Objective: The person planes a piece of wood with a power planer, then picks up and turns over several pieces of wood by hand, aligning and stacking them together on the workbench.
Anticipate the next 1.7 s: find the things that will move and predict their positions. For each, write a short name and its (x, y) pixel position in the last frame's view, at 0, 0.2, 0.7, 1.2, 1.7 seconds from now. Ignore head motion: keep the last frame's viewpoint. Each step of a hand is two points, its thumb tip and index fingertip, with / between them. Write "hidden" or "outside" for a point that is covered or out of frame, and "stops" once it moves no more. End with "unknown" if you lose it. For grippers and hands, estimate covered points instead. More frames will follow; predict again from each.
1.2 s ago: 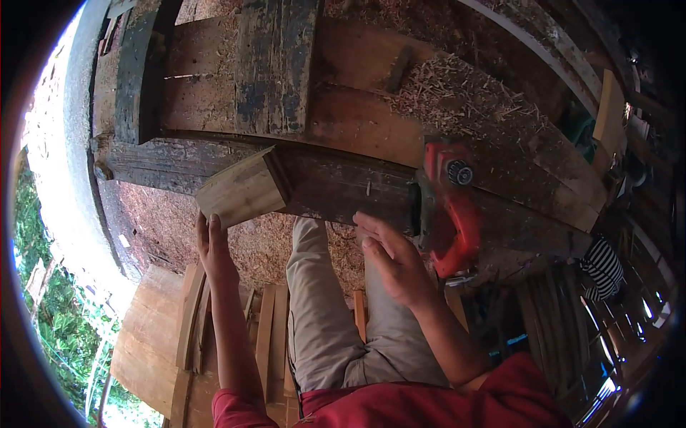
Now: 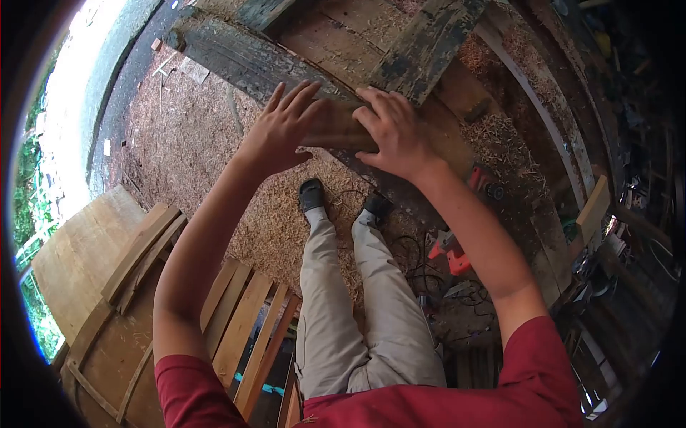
left hand: (308, 152)/(327, 94) (309, 148)/(330, 94) (304, 144)/(323, 90) (303, 146)/(322, 92) (300, 151)/(291, 83)

